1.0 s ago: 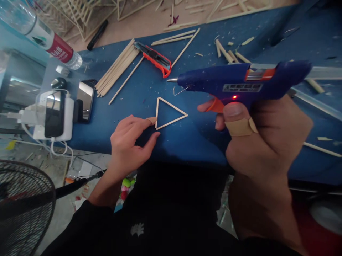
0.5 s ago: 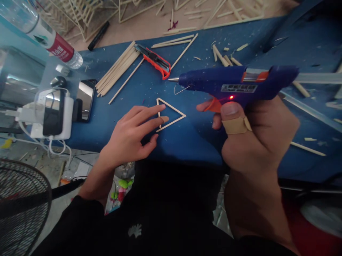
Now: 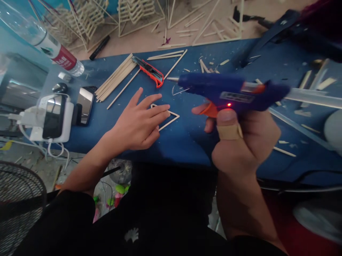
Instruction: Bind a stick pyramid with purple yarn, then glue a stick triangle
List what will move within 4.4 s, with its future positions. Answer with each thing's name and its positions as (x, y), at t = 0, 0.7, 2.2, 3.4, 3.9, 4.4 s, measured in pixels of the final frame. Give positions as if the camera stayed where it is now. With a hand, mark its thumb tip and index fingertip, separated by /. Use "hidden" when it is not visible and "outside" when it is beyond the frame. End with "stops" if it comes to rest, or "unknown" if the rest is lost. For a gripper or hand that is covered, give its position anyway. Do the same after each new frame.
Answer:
blue hot glue gun: (231, 91) (258, 82) (250, 82) (260, 88) hidden hidden
wooden stick triangle: (164, 117) (162, 113) (165, 110) stops
left hand: (156, 128)/(171, 121) (139, 121)/(148, 119) (162, 125)/(164, 123) (143, 128)/(142, 125) (27, 169)/(58, 134) (6, 195)/(47, 149)
right hand: (219, 107)/(207, 105) (242, 98)/(226, 109) (242, 99)/(226, 102) (251, 109)/(224, 111) unknown

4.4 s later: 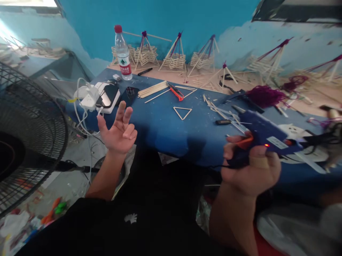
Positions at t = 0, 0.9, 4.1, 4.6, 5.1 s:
blue hot glue gun: (265, 134) (278, 137) (265, 152) (251, 146) (242, 139)
left hand: (100, 116)/(127, 103) (167, 118)/(157, 102) unknown
right hand: (260, 142)/(244, 141) (274, 146)/(255, 139) (257, 157)/(251, 155) (245, 153)/(238, 150) (234, 144)/(230, 145)

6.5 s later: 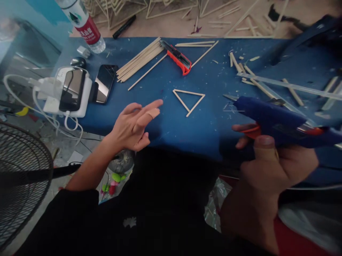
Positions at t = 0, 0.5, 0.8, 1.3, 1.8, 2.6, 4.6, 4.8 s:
blue hot glue gun: (278, 122) (264, 128) (267, 130) (285, 112) (277, 112) (267, 114) (262, 109) (264, 102)
left hand: (148, 138)/(157, 117) (143, 157)/(107, 110) (158, 141)/(140, 114) (186, 116)/(196, 102) (188, 115)/(196, 109) (184, 113)/(194, 107) (183, 113)/(193, 112) (181, 116)/(190, 115)
right hand: (255, 133)/(246, 137) (246, 137)/(242, 139) (248, 139)/(241, 139) (263, 123)/(253, 123) (254, 123)/(241, 132) (247, 125)/(234, 136) (247, 119)/(237, 124) (251, 112)/(243, 116)

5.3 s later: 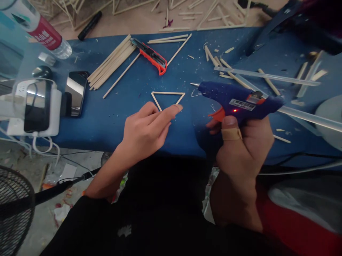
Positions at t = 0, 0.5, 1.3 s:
blue hot glue gun: (236, 100) (243, 101) (240, 108)
left hand: (164, 119)/(179, 108) (170, 116)/(186, 103) (141, 139)/(147, 145)
right hand: (223, 115)/(216, 118) (229, 114)/(223, 115) (225, 122)/(220, 121)

